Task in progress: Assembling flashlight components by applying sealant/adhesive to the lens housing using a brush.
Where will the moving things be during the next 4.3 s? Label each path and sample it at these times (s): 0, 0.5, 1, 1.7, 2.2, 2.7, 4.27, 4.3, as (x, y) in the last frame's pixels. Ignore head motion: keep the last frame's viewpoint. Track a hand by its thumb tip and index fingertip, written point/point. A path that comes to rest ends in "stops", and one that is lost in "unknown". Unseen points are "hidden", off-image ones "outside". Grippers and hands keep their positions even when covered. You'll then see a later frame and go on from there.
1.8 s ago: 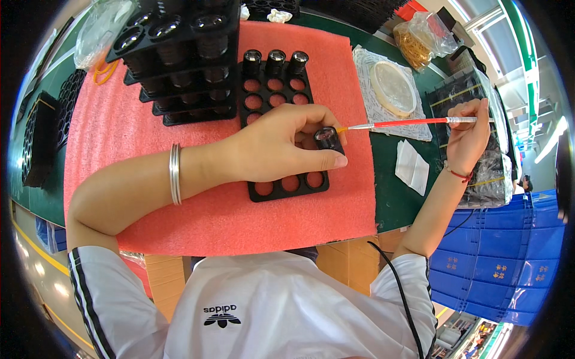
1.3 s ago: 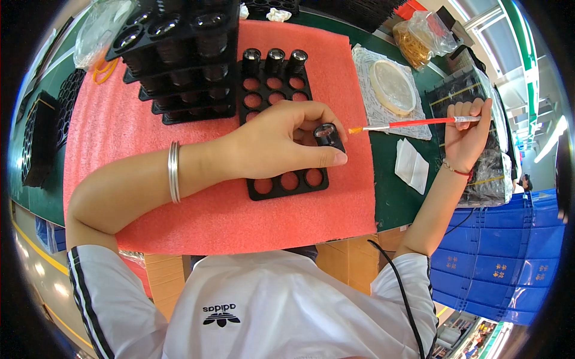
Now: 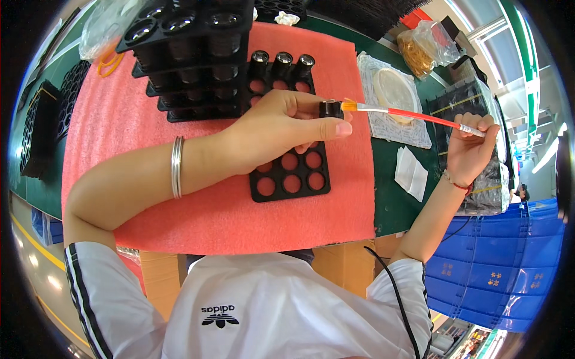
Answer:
black cylindrical lens housing: (332, 111) (329, 107) (337, 108) (348, 134) (342, 150) (342, 157) stops
red-handled brush: (417, 116) (412, 115) (437, 106) (452, 99) (452, 109) (453, 114) (436, 124) (435, 125)
left hand: (342, 131)/(340, 123) (338, 126)/(328, 111) (340, 112)/(345, 106) (343, 142)/(354, 123) (342, 157)/(357, 113) (338, 165)/(361, 125) (327, 185)/(342, 153) (327, 184)/(342, 153)
right hand: (499, 129)/(481, 130) (494, 128)/(477, 129) (500, 128)/(487, 131) (487, 114)/(479, 119) (487, 115)/(480, 121) (486, 114)/(479, 121) (482, 109)/(475, 120) (482, 109)/(474, 120)

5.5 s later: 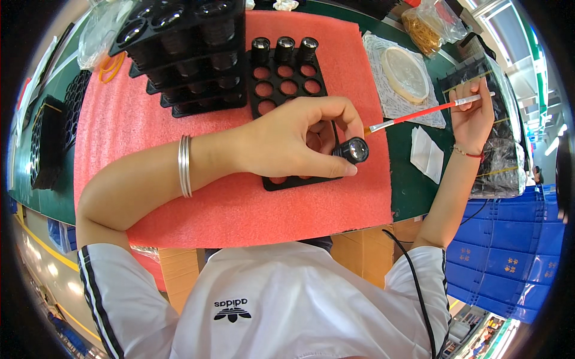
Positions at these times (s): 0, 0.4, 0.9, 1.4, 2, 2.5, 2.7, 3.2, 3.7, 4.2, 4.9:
black cylindrical lens housing: (353, 151) (350, 168) (353, 161) (355, 151) (352, 152) (352, 152) (353, 150) (353, 156) (355, 163) (355, 164) (355, 179)
left hand: (345, 176)/(354, 145) (344, 187)/(350, 163) (342, 180)/(355, 157) (340, 171)/(363, 146) (335, 170)/(360, 148) (339, 172)/(357, 147) (340, 172)/(359, 145) (339, 177)/(356, 150) (342, 192)/(355, 158) (339, 189)/(355, 157) (330, 180)/(363, 167)

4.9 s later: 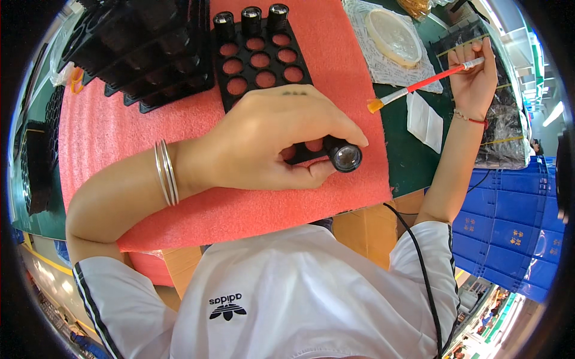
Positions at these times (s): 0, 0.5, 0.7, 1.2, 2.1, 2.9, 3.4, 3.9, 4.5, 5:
black cylindrical lens housing: (344, 155) (344, 152) (346, 152) outside (82, 8) (85, 4) (87, 1) (80, 13) stops
red-handled brush: (429, 81) (428, 82) (428, 83) (462, 73) (433, 83) (432, 81) (434, 82) (433, 80) (433, 83) (429, 74)

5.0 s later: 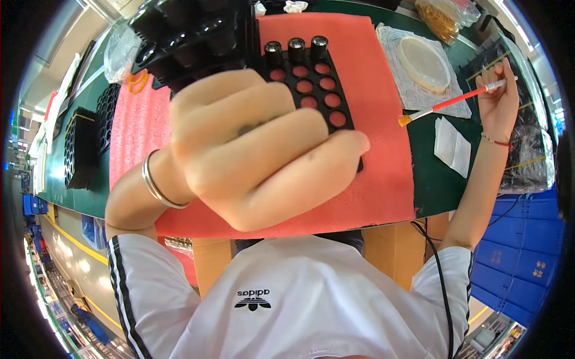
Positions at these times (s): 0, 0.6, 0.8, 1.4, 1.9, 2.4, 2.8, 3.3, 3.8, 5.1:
red-handled brush: (456, 100) (447, 51) (449, 36) (446, 72) (432, 82) stops
folded white tissue: (452, 146) (452, 146) (452, 146) (452, 146) (450, 149) (440, 192) (441, 223) (328, 204) (345, 227) (427, 185)
left hand: (322, 142)/(334, 140) (333, 172)/(329, 164) (339, 177)/(337, 167) (339, 167)/(342, 165) (340, 162)/(344, 165) (352, 162)/(350, 145) (348, 187)/(375, 159) (353, 189)/(383, 130) (363, 217)/(397, 144) (304, 69)/(400, 147)
right hand: (504, 65)/(497, 72) (510, 65)/(495, 64) (509, 68)/(488, 56) (449, 95)/(453, 82) (445, 156)/(464, 128) (434, 209)/(447, 183) (454, 221)/(462, 200) (363, 204)/(333, 181) (363, 212)/(359, 196) (453, 218)/(477, 145)

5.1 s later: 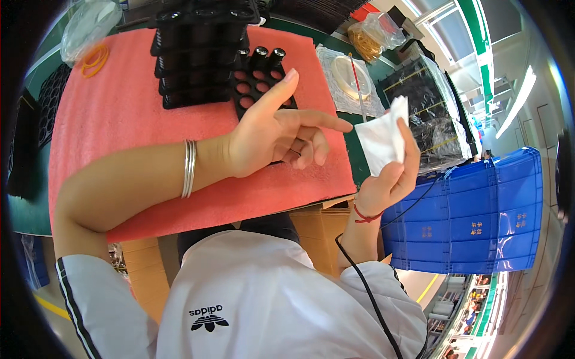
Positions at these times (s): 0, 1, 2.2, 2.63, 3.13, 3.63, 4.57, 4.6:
folded white tissue: (383, 139) (327, 109) (337, 138) (438, 126) (408, 77) (406, 88) (401, 92) (401, 93)
left hand: (288, 68)/(345, 132) (283, 69)/(332, 140) (329, 154)/(325, 158) (380, 240)/(323, 201) (151, 0)/outside outside (129, 14)/(126, 4) (128, 14)/(126, 5)
right hand: (400, 164)/(403, 124) (328, 132)/(325, 112) (334, 150)/(350, 135) (448, 127)/(452, 120) (419, 79)/(419, 77) (420, 85)/(418, 83) (413, 89)/(408, 81) (413, 90)/(407, 81)

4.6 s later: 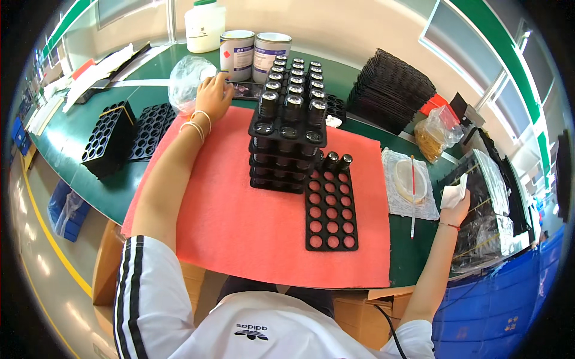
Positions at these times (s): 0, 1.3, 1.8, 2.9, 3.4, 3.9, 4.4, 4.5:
left hand: (230, 87)/(228, 77) (234, 86)/(226, 93) (236, 88)/(229, 94) (235, 88)/(229, 94) (228, 95)/(231, 91) (209, 97)/(221, 85) (205, 50)/(210, 45) (185, 28)/(192, 23)
right hand: (465, 187)/(461, 179) (464, 187)/(456, 184) (464, 185)/(454, 183) (464, 185)/(455, 179) (461, 182)/(449, 177) (453, 185)/(449, 174) (467, 180)/(462, 179) (464, 179)/(462, 180)

